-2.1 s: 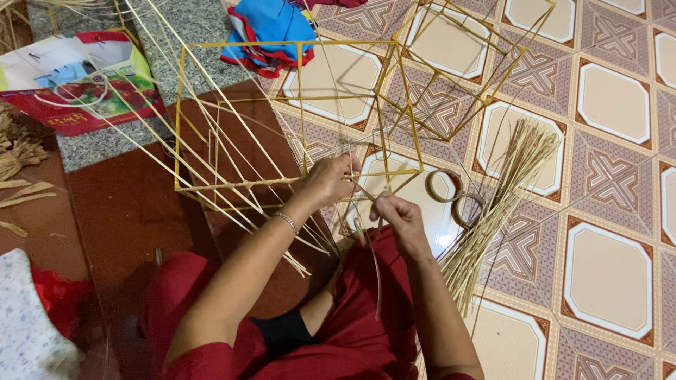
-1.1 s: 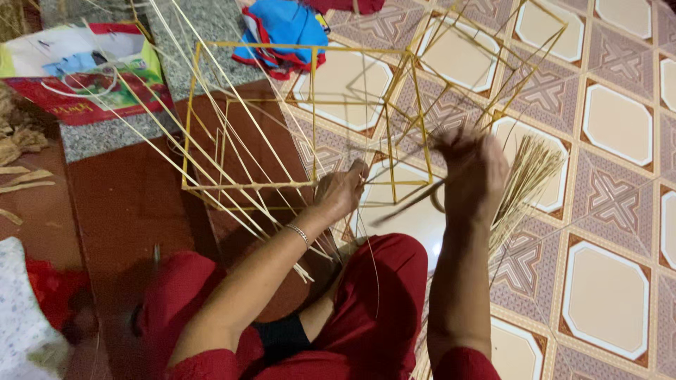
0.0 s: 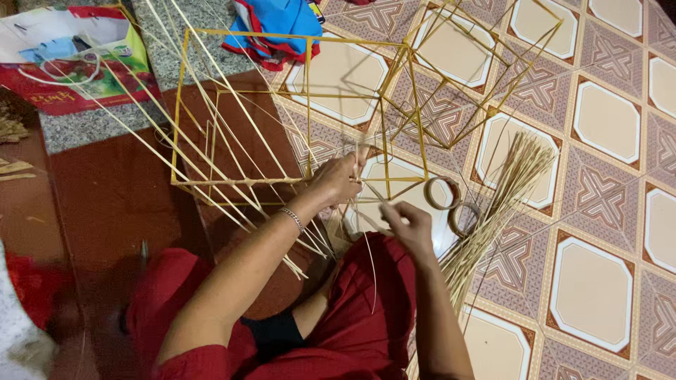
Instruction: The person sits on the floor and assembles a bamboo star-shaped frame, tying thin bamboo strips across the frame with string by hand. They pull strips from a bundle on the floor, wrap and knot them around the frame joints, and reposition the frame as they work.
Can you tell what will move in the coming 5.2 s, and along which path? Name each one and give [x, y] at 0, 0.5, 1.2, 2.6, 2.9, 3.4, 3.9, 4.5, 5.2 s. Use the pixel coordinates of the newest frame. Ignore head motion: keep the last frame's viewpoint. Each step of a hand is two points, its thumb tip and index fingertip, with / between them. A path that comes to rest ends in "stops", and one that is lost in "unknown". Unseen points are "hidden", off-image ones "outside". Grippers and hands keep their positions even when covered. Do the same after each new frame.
flat tan binding strip: [378, 197] [399, 127] [371, 188] [374, 188] [358, 199] [355, 223] [358, 224] [368, 218] [377, 223]
thin pale bamboo stick: hidden hidden hidden hidden hidden hidden [470, 274] [503, 260] [317, 104]
left hand: [356, 189]/[359, 174] [357, 185]/[365, 167] [361, 183]/[365, 181] [359, 182]/[363, 181] [359, 187]/[359, 170] [355, 183]/[355, 175] [353, 185]/[353, 180] [357, 178]/[348, 149] [364, 181]/[373, 177]
right hand: [387, 206]/[386, 212] [441, 100]/[411, 111] [395, 185]/[392, 187] [394, 167]/[390, 182] [362, 198]/[362, 197] [380, 234]/[382, 233] [467, 271]/[468, 277] [512, 260]/[512, 262] [381, 234]/[375, 229]

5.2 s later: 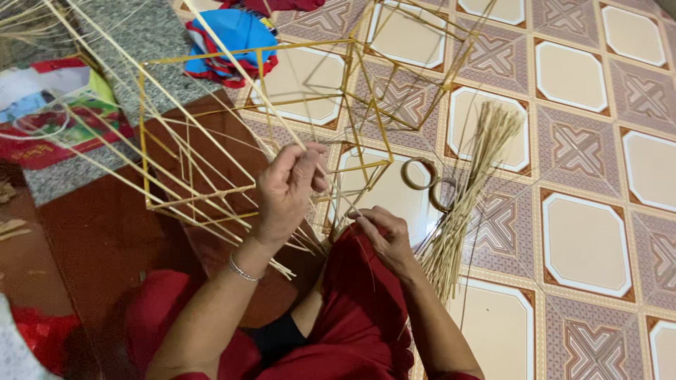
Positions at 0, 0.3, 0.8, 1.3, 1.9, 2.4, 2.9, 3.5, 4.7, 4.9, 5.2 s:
flat tan binding strip: [352, 207] [359, 187] [341, 195] [355, 186] [371, 112] [354, 139] [350, 182] [340, 190] [358, 194] [380, 201] [378, 198]
thin pale bamboo stick: [264, 102] [268, 119] [335, 135] [337, 139] [329, 147] [337, 152] [335, 151] [335, 152] [340, 148] stops
left hand: [324, 166]/[332, 162] [308, 152]/[317, 149] [334, 136]/[338, 139] [340, 154]/[338, 161] [339, 167]/[338, 161] [339, 169]/[346, 165] [341, 171]/[344, 165] [340, 171]/[340, 170] [342, 169]/[348, 159] [337, 179]/[343, 160] [337, 177]/[343, 163]
right hand: [360, 218]/[354, 214] [364, 192]/[355, 189] [349, 195]/[346, 199] [378, 173]/[371, 181] [401, 81]/[371, 92] [380, 117]/[376, 136] [367, 182]/[353, 180] [339, 194]/[338, 186] [363, 193]/[363, 205] [383, 198]/[387, 214] [393, 201]/[398, 225]

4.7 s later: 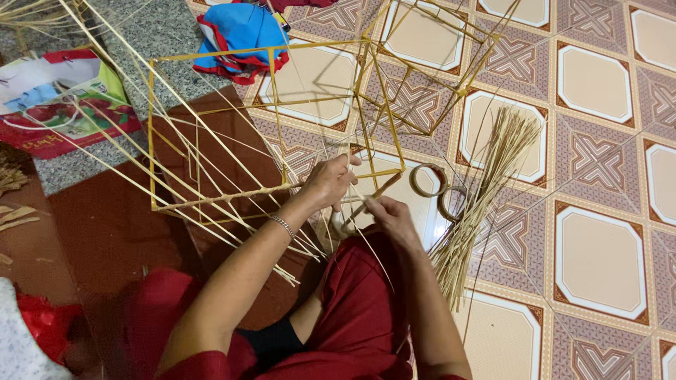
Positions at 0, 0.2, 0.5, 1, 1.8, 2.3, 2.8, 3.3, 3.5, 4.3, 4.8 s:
flat tan binding strip: [365, 203] [388, 211] [386, 210] [393, 143] [368, 176] [376, 195] [383, 199] [382, 194] [383, 192] [379, 191] [427, 197]
thin pale bamboo stick: [349, 155] [348, 154] [349, 157] [351, 150] [353, 149] [353, 151] [355, 145] [350, 148] [350, 148] [325, 154] [345, 150]
left hand: [350, 177]/[356, 165] [344, 187]/[351, 167] [344, 184]/[351, 170] [356, 181]/[353, 167] [355, 180]/[363, 171] [349, 183]/[356, 164] [355, 183]/[356, 156] [258, 132]/[257, 124] [300, 152]/[305, 147] [320, 168]/[326, 164] [354, 178]/[363, 162]
right hand: [371, 201]/[370, 213] [391, 208]/[394, 225] [401, 214]/[405, 238] [461, 141]/[437, 138] [388, 180]/[384, 186] [390, 212]/[387, 212] [398, 229]/[404, 231] [394, 213]/[401, 209] [396, 200]/[398, 204] [389, 193]/[388, 206] [473, 204]/[460, 219]

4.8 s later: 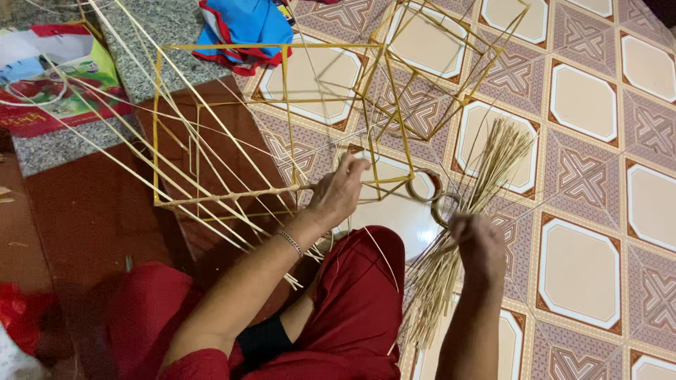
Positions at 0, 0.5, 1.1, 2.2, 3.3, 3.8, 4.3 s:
large yellow box-shaped frame: [284, 122] [287, 123] [286, 123] [285, 123] [287, 131] [286, 137] [288, 131]
flat tan binding strip: [428, 206] [414, 146] [376, 166] [421, 116] [376, 220] stops
thin pale bamboo stick: [346, 153] [349, 139] [337, 155] [331, 157] stops
thin pale bamboo stick: hidden hidden hidden hidden hidden [454, 256] [487, 256]
left hand: [354, 181]/[364, 166] [357, 182]/[348, 137] [360, 188]/[366, 176] [370, 178]/[366, 172] [363, 188]/[365, 180] [358, 194]/[356, 186] [349, 192]/[342, 157]
right hand: [470, 214]/[455, 228] [436, 94]/[409, 107] [364, 104]/[376, 133] [441, 106]/[400, 115] [389, 226]/[390, 221] [453, 255]/[453, 263] [494, 255]/[493, 255]

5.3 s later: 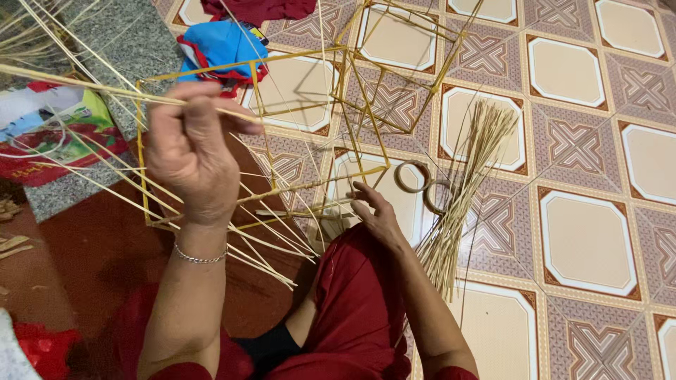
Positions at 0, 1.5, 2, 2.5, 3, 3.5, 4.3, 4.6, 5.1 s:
flat tan binding strip: [340, 203] [340, 199] [362, 199] [367, 200] [389, 148] [346, 118] [353, 199] [359, 196] [380, 190]
thin pale bamboo stick: [158, 99] [344, 108] [322, 130] [325, 136] [328, 139] [326, 140] [325, 144] [318, 146] [328, 145]
left hand: [202, 102]/[214, 90] [353, 129]/[351, 138] [349, 152]/[351, 158] [351, 157]/[350, 157] [350, 179]/[351, 166] [346, 177]/[356, 172] [352, 180]/[352, 182] [349, 178]/[352, 177] [351, 184]/[358, 166]
right hand: [353, 203]/[355, 186] [347, 203]/[345, 204] [365, 203]/[365, 205] [371, 198]/[370, 201] [424, 136]/[403, 150] [380, 96]/[363, 112] [358, 197]/[362, 193] [361, 194]/[362, 194] [384, 188]/[384, 191]

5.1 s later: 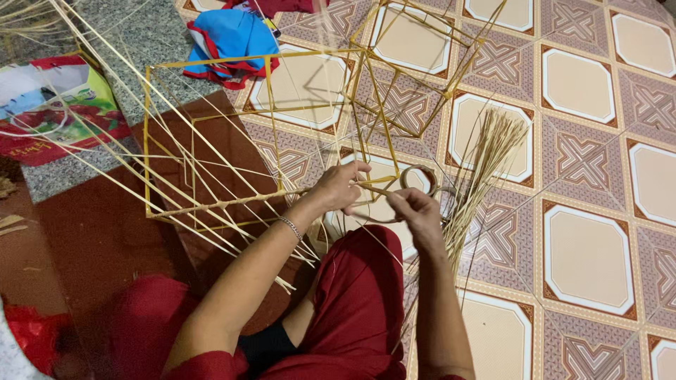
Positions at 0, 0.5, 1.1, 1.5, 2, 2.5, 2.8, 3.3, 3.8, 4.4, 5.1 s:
flat tan binding strip: [389, 197] [434, 140] [380, 148] [391, 175] [415, 170] [375, 145] [374, 199] [383, 211] [387, 214] [387, 214] [375, 202]
thin pale bamboo stick: hidden hidden hidden hidden hidden hidden hidden hidden [470, 260] [432, 257] [379, 190]
left hand: [359, 189]/[367, 170] [356, 186]/[364, 170] [360, 192]/[367, 190] [358, 189]/[365, 175] [361, 189]/[367, 170] [356, 190]/[370, 183] [360, 190]/[371, 186] [366, 187]/[368, 190] [364, 189]/[365, 190] [374, 216]/[371, 204] [345, 226]/[353, 224]
right hand: [392, 195]/[392, 198] [383, 136]/[393, 139] [373, 197]/[377, 178] [380, 212]/[387, 211] [454, 171]/[433, 181] [391, 114]/[375, 149] [395, 180]/[390, 188] [400, 219]/[396, 219] [473, 259]/[478, 265] [474, 229]/[478, 231] [382, 205]/[387, 192]

